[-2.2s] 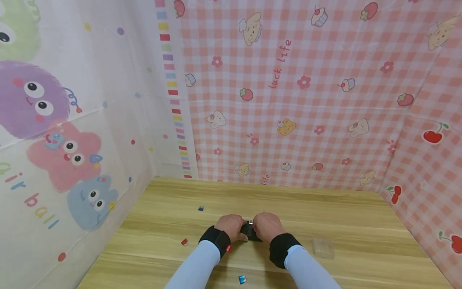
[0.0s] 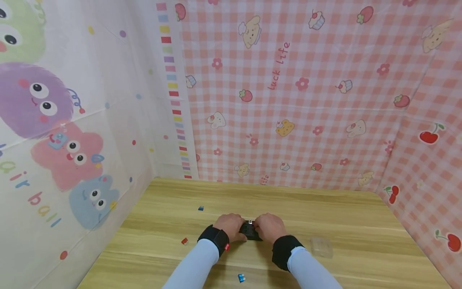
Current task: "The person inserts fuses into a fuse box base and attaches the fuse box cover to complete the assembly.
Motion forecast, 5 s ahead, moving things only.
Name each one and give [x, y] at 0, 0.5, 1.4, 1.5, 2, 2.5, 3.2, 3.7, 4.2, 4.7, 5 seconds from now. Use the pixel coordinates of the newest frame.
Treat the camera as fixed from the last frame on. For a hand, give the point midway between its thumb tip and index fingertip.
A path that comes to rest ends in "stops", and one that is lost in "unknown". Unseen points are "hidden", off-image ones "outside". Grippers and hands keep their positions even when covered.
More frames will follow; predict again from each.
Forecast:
left hand: [244, 229] [242, 225] [237, 223] [236, 223] [236, 224] [236, 225] stops
right hand: [253, 225] [258, 225] [271, 225] [273, 227] [278, 236] [279, 238] [278, 237] stops

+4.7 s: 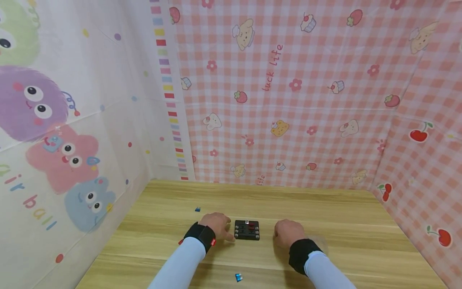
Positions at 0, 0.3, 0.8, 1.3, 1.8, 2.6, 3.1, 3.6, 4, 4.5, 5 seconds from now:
blue blade fuse: hidden hidden hidden hidden hidden hidden hidden [270, 226] [268, 226] [264, 224] [261, 222]
left hand: [231, 227] [231, 228] [231, 227] [232, 227] [232, 227] [234, 224] [236, 224] [237, 224] [239, 225] [241, 226] [242, 227]
right hand: [274, 233] [275, 233] [276, 232] [275, 230] [274, 230] [272, 227] [269, 225] [267, 225] [265, 224] [261, 222] [259, 221]

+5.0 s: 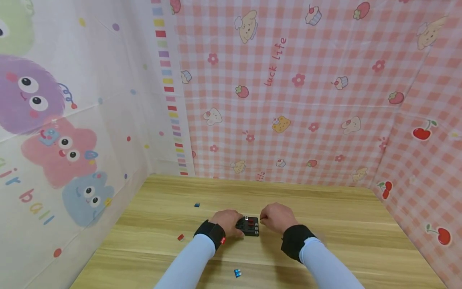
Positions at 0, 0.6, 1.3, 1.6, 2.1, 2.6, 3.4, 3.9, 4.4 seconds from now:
blue blade fuse: [261, 219] [259, 219] [256, 221] [253, 222] [251, 224] [250, 225] [250, 227] hidden hidden
right hand: [259, 218] [257, 218] [255, 219] [253, 220] [251, 221] [249, 222] stops

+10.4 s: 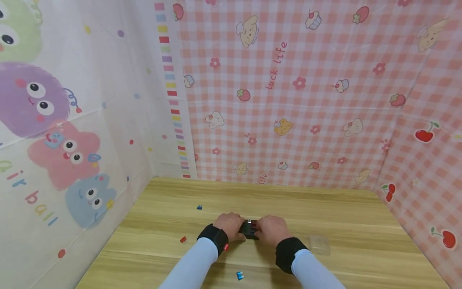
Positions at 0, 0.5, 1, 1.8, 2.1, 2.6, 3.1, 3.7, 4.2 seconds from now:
left hand: [243, 228] [238, 222] [229, 218] [214, 210] [209, 209] [202, 207] stops
right hand: [255, 230] [259, 224] [264, 222] [269, 224] [270, 225] stops

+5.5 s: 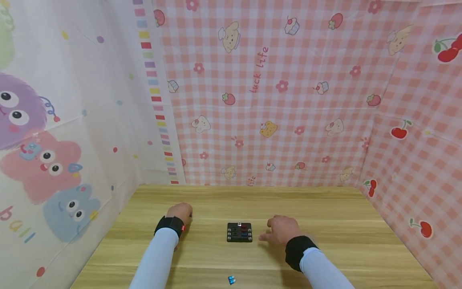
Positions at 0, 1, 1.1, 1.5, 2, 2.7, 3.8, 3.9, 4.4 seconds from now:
blue blade fuse: [191, 214] hidden hidden hidden hidden hidden [195, 212] [196, 212] [201, 215]

